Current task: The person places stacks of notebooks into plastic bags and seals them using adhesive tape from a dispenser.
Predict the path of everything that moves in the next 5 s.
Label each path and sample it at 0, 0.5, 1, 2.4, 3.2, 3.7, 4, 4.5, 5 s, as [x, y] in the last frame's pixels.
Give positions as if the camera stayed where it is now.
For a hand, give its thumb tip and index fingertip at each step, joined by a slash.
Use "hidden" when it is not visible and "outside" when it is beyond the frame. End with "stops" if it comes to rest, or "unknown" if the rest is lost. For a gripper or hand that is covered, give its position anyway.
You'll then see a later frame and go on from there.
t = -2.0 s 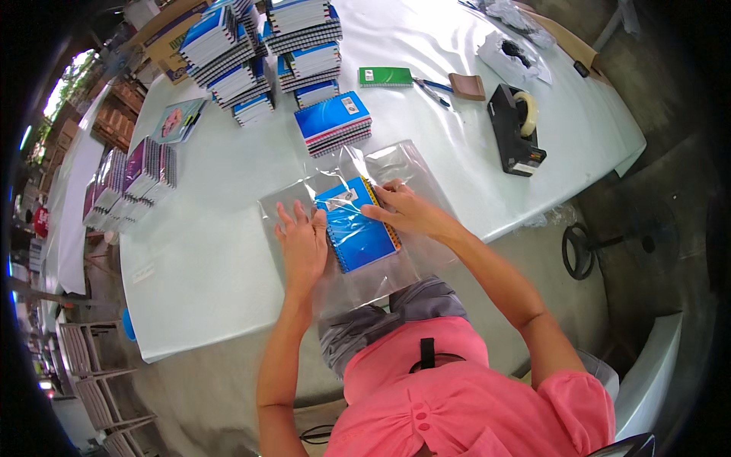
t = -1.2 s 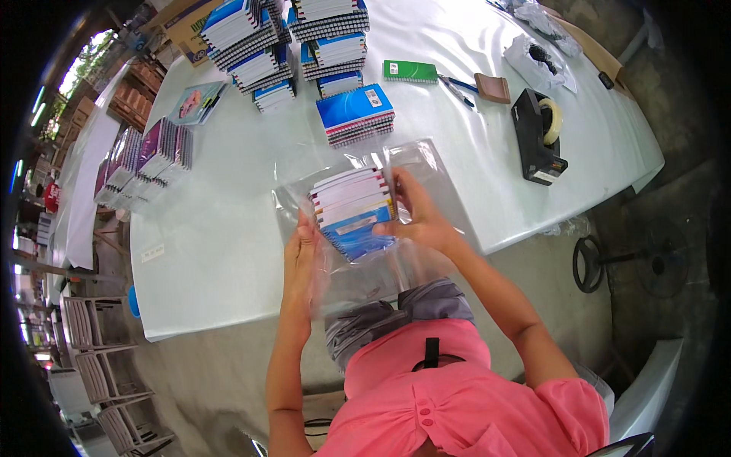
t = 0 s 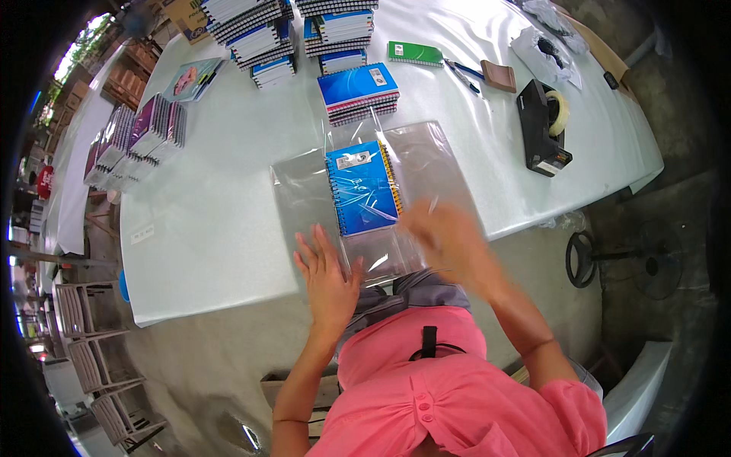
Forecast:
clear plastic wrapper: [365, 197] [365, 197] [365, 197] [366, 190] [361, 190] [367, 188] [369, 189] [362, 190] [353, 185]
left hand: [363, 260]/[320, 225] [352, 262]/[338, 237] [313, 226]/[294, 187] [376, 146]/[385, 118] [366, 165]/[397, 121] [366, 166]/[392, 140] [362, 171]/[379, 154] [356, 164]/[392, 150] [346, 161]/[384, 152]
right hand: [411, 240]/[401, 222] [378, 264]/[369, 242] [420, 196]/[422, 204] [376, 177]/[377, 170] [384, 183]/[372, 166] [383, 168]/[384, 140] [388, 179]/[390, 148] [437, 186]/[427, 167] [394, 206]/[367, 181]

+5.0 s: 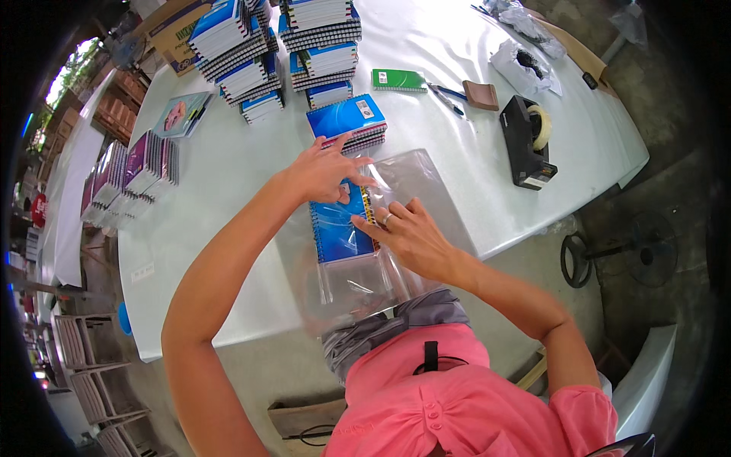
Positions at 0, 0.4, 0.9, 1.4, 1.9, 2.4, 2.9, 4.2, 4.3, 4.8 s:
stack of blue spiral notebooks with yellow edge: [343, 221] [343, 221] [339, 234] [338, 225] [339, 220] [333, 217] [332, 218] [333, 209] stops
left hand: [334, 200]/[370, 187] [338, 198]/[345, 146] [309, 227]/[277, 199] [338, 257]/[264, 177] [294, 264]/[275, 237] [327, 256]/[324, 222] [323, 254]/[318, 223] [328, 264]/[325, 228] [328, 263]/[326, 227] [324, 240]/[326, 218]
right hand: [384, 239]/[356, 219] [378, 225]/[361, 207] [350, 226]/[360, 198] [371, 250]/[367, 180] [376, 253]/[364, 208] [351, 245]/[350, 215] [356, 244]/[346, 224] [363, 257]/[354, 219] [360, 256]/[353, 221] [350, 222]/[352, 212]

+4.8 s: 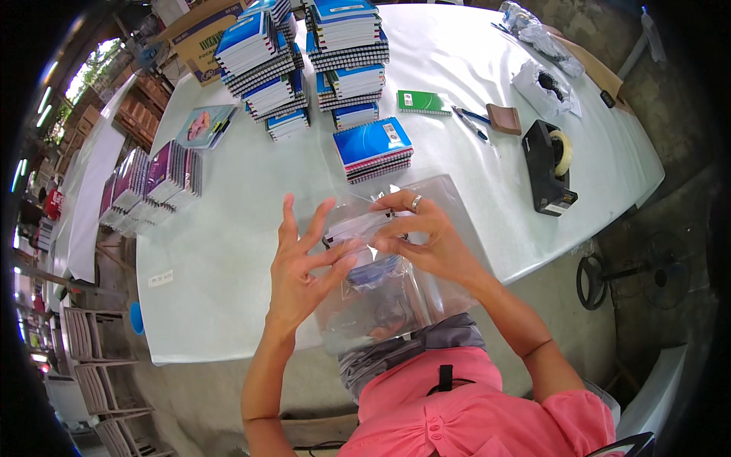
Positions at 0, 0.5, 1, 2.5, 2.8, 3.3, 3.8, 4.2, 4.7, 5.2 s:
stack of blue spiral notebooks with yellow edge: [365, 246] [368, 247] [373, 257] [379, 254] [377, 253] [374, 255] [367, 243] [369, 227] [378, 251] [378, 251]
clear plastic wrapper: [365, 240] [366, 238] [373, 253] [382, 249] [376, 251] [374, 254] [367, 242] [367, 224] [377, 248] [377, 248]
left hand: [351, 263]/[354, 243] [350, 243]/[356, 219] [352, 287]/[365, 230] [345, 275]/[370, 232] [352, 275]/[376, 233] [377, 256]/[379, 202] [294, 163]/[285, 137] [247, 233]/[246, 206] [337, 219]/[311, 170] [283, 243]/[263, 200]
right hand: [378, 248]/[380, 238] [376, 238]/[363, 215] [378, 246]/[362, 237] [482, 235]/[481, 240] [375, 269]/[381, 288] [375, 273]/[390, 280] [355, 274]/[350, 262] [395, 258]/[384, 202] [424, 238]/[404, 216] [437, 231]/[434, 216]

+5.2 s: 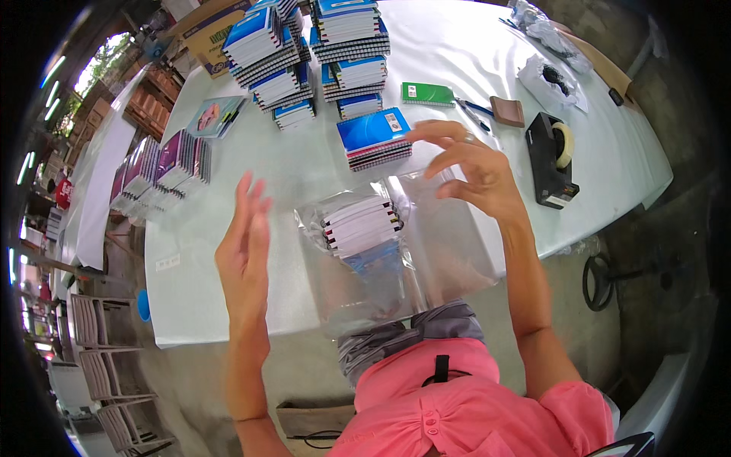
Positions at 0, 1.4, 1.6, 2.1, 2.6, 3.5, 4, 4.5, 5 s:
stack of blue spiral notebooks with yellow edge: [363, 232] [359, 230] [357, 229] [362, 238] [362, 244] [381, 243] [374, 246] [367, 246] [367, 241]
clear plastic wrapper: [360, 227] [357, 223] [355, 220] [357, 229] [361, 239] [383, 238] [375, 241] [367, 244] [367, 239]
left hand: [278, 223]/[261, 183] [344, 243]/[347, 215] [346, 219]/[335, 175] [350, 242]/[359, 219] [346, 283]/[361, 220] [339, 273]/[362, 222] [344, 269]/[360, 222] [354, 269]/[368, 225] [373, 235]/[368, 194]
right hand: [428, 214]/[424, 199] [372, 230]/[373, 214] [369, 219]/[371, 191] [377, 236]/[358, 217] [393, 250]/[362, 236] [577, 174]/[570, 175] [520, 208]/[515, 211] [379, 254]/[385, 274] [376, 253]/[387, 269]

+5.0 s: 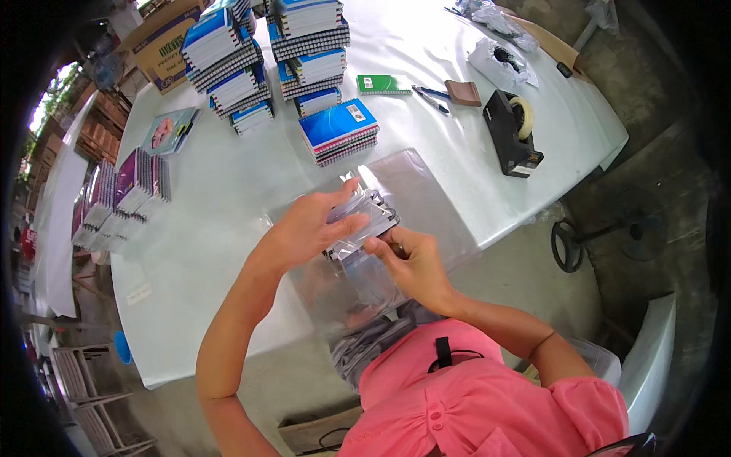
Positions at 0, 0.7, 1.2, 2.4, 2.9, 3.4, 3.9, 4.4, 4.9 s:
stack of blue spiral notebooks with yellow edge: [361, 226] [358, 249] [127, 168] stops
clear plastic wrapper: [361, 224] [358, 249] [127, 168] stops
stack of blue spiral notebooks with red edge: [339, 130] [339, 130] [339, 130] [339, 130] [339, 130] [339, 130] [328, 134] [335, 132] [325, 110]
left hand: [361, 222]/[348, 183] [338, 278]/[299, 209] [300, 269]/[274, 231] [333, 270]/[321, 232] [402, 310]/[397, 271] [379, 313]/[384, 274] [318, 148]/[291, 139] [327, 156]/[317, 145] [319, 167]/[271, 118]
right hand: [366, 241]/[378, 256] [370, 228]/[362, 235] [129, 149]/[142, 147] [436, 207]/[427, 195] [450, 214]/[443, 202] [449, 218]/[444, 200] [349, 103]/[364, 121] [337, 108]/[355, 125] [326, 122]/[316, 84]

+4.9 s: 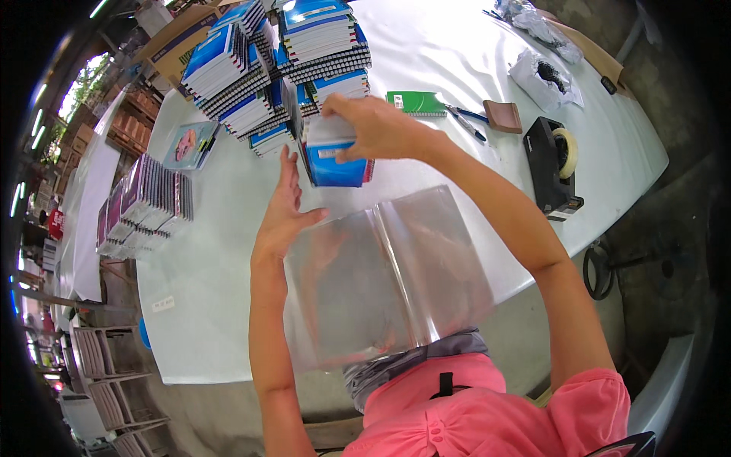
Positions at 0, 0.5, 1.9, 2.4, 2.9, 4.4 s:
stack of blue spiral notebooks with red edge: [336, 149] [340, 162] [380, 266] stops
left hand: [331, 210]/[282, 150] [350, 188]/[307, 147] [356, 272]/[343, 252] [351, 277]/[341, 257] [354, 282]/[340, 256] [321, 301]/[309, 275]
right hand: [338, 161]/[326, 117] [349, 195]/[350, 130] [379, 266]/[391, 254] [406, 265]/[418, 277] [424, 261]/[414, 256] [466, 259]/[470, 257]

